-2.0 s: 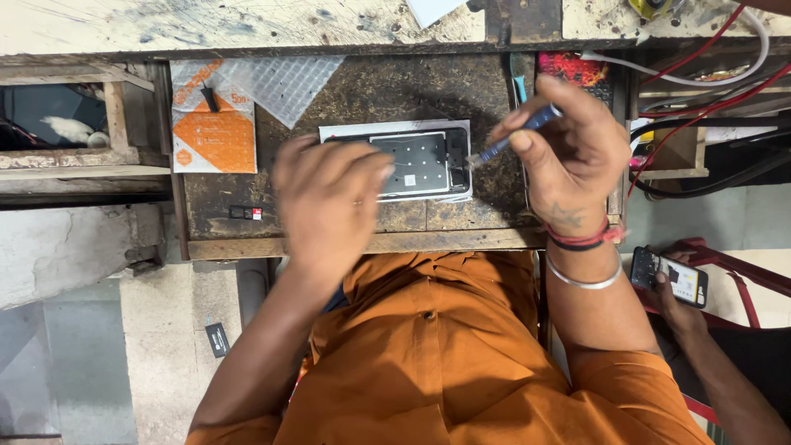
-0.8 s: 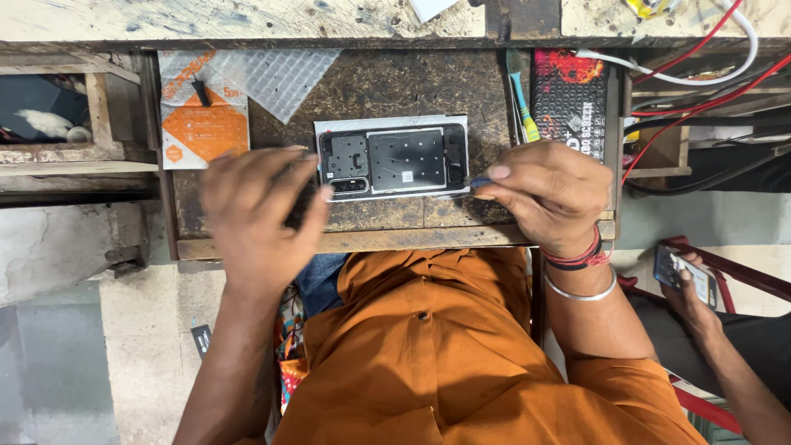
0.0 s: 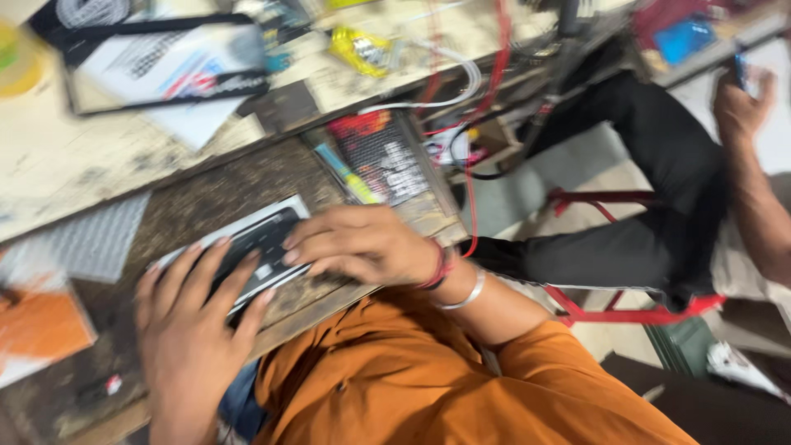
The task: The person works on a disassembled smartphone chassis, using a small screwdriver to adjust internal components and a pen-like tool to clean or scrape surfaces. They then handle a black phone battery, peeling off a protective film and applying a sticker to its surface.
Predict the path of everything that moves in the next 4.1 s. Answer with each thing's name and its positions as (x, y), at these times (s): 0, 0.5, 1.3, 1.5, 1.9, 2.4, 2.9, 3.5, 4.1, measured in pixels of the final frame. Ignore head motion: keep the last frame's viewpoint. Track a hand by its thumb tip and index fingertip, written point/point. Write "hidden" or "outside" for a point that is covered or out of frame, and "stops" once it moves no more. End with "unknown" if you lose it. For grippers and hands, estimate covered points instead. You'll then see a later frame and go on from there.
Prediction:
small blue screwdriver: hidden hidden hidden hidden hidden (315, 250) (312, 251) (308, 268) (329, 243)
left hand: (267, 293)/(251, 260) (261, 298)/(243, 263) (268, 294)/(253, 250) (267, 296)/(251, 256) (270, 296)/(252, 255) (268, 296)/(251, 259) (270, 296)/(250, 259) (300, 268)/(289, 249) (309, 265)/(302, 252)
right hand: (317, 272)/(300, 258) (310, 272)/(294, 257) (311, 280)/(299, 263) (311, 259)/(289, 243) (313, 262)/(292, 243) (323, 249)/(297, 222) (323, 257)/(289, 230) (316, 273)/(296, 258) (343, 232)/(323, 212)

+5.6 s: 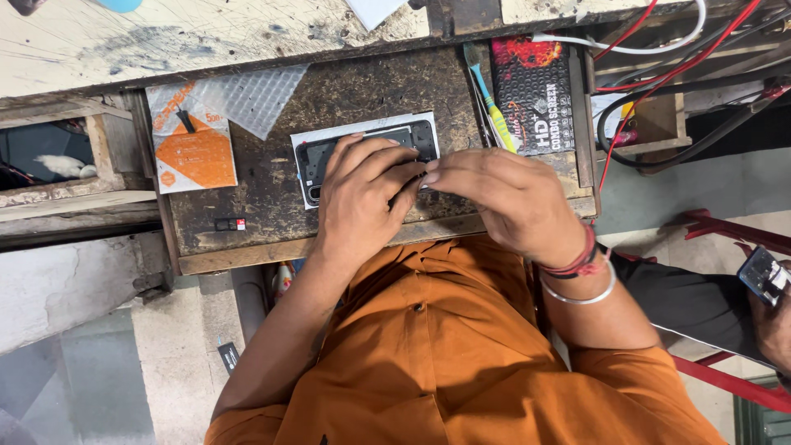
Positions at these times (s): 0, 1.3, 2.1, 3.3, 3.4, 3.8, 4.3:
small blue screwdriver: (426, 176) (425, 189) (433, 176) (442, 170) (441, 167) (388, 153) (349, 148)
left hand: (419, 182)/(418, 166) (419, 183)/(421, 163) (418, 185)/(423, 169) (416, 182)/(420, 167) (414, 178)/(417, 165) (334, 215)/(298, 134) (334, 215)/(299, 137)
right hand: (470, 183)/(441, 175) (474, 186)/(458, 178) (468, 189)/(442, 179) (480, 173)/(445, 172) (468, 165)/(445, 160) (401, 152)/(396, 143) (359, 149)/(357, 137)

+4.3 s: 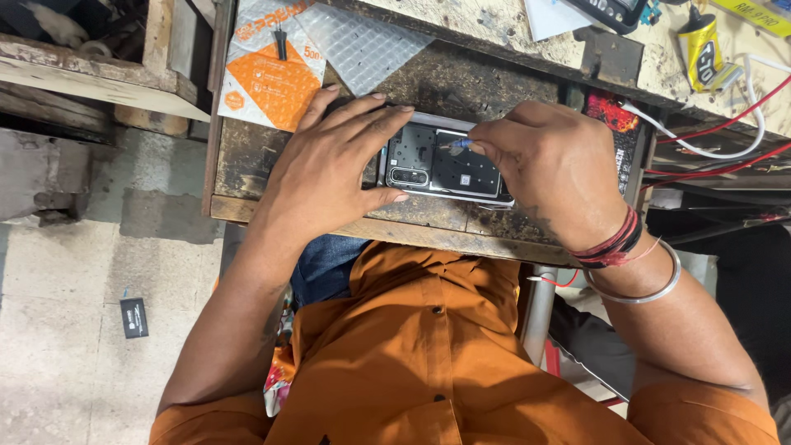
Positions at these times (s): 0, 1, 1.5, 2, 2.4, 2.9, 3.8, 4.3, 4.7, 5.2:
left hand: (401, 202)/(404, 111) (401, 200)/(403, 111) (399, 198)/(401, 114) (401, 201)/(404, 112) (398, 199)/(411, 117) (391, 187)/(402, 109) (401, 195)/(412, 113) (406, 201)/(414, 124) (412, 191)/(417, 119) (403, 200)/(394, 143)
right hand: (475, 148)/(479, 136) (475, 151)/(482, 144) (475, 149)/(457, 135) (475, 158)/(459, 145) (456, 151)/(466, 142) (443, 156)/(462, 150) (451, 154)/(456, 148) (458, 159)/(446, 147) (486, 124)/(470, 112) (486, 131)/(487, 130)

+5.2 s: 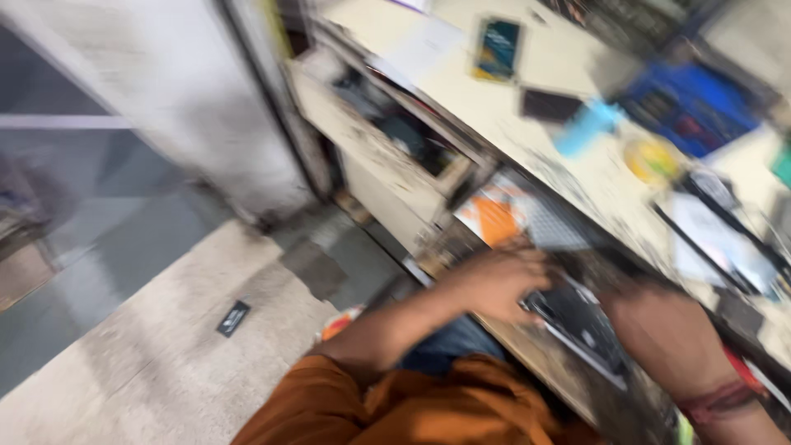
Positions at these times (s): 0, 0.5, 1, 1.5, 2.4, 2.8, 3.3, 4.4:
small blue screwdriver: hidden hidden (582, 291) (603, 310) (582, 316) hidden hidden hidden
left hand: (532, 328)/(543, 290) (547, 320)/(565, 276) (542, 278)/(541, 274) (495, 254)/(497, 248) (538, 287)/(550, 272) (716, 185)/(790, 123) (610, 242)/(626, 227) (532, 290)/(542, 284)
right hand: (619, 314)/(619, 315) (633, 318)/(613, 298) (591, 304)/(597, 292) (610, 320)/(615, 311) (596, 328)/(592, 323) (580, 329)/(576, 320) (568, 320)/(578, 321) (559, 311)/(572, 318)

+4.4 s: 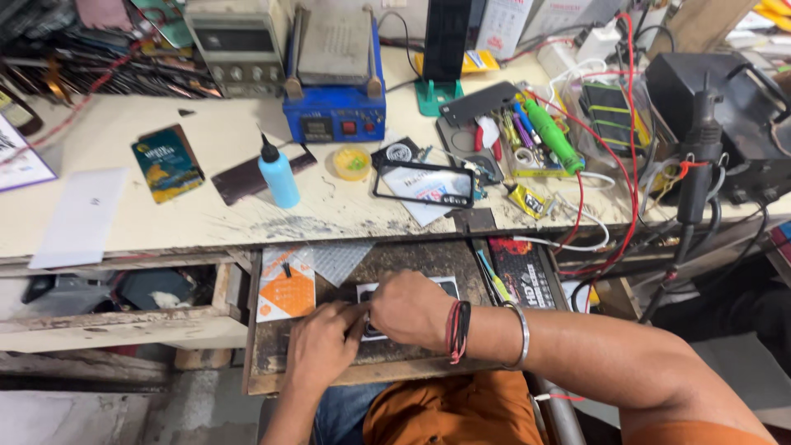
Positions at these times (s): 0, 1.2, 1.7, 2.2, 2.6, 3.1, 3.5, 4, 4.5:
right hand: (385, 320)/(397, 315) (392, 317)/(395, 312) (396, 313)/(402, 308) (384, 317)/(385, 311) (393, 312)/(402, 306) (388, 308)/(384, 301) (395, 309)/(404, 304) (384, 324)/(385, 319) (400, 308)/(391, 306)

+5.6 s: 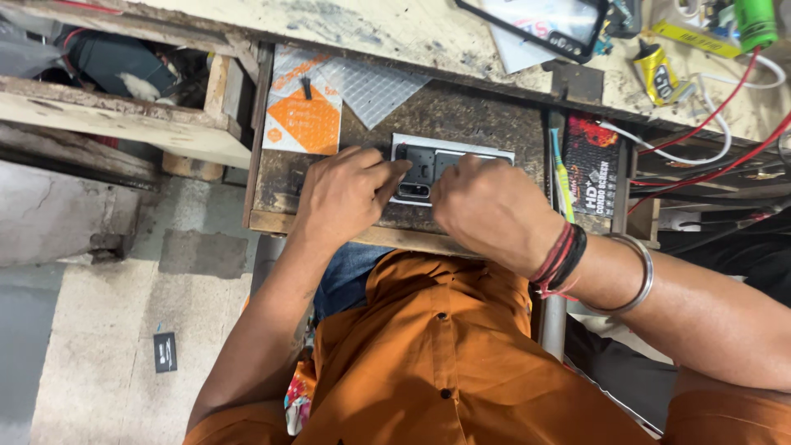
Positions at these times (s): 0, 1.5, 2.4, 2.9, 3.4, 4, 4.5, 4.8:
small blue screwdriver: hidden hidden hidden hidden (447, 178) (535, 164) (527, 161) hidden
left hand: (400, 177)/(405, 165) (398, 177)/(404, 163) (400, 177)/(405, 164) (410, 195)/(409, 173) (407, 187)/(404, 177) (318, 185)/(334, 169) (375, 187)/(369, 154) (442, 214)/(440, 147)
right hand: (464, 201)/(472, 195) (442, 209)/(452, 199) (458, 198)/(443, 183) (478, 199)/(457, 189) (451, 187)/(445, 172) (527, 164)/(535, 159) (517, 170)/(529, 152) (480, 216)/(488, 162)

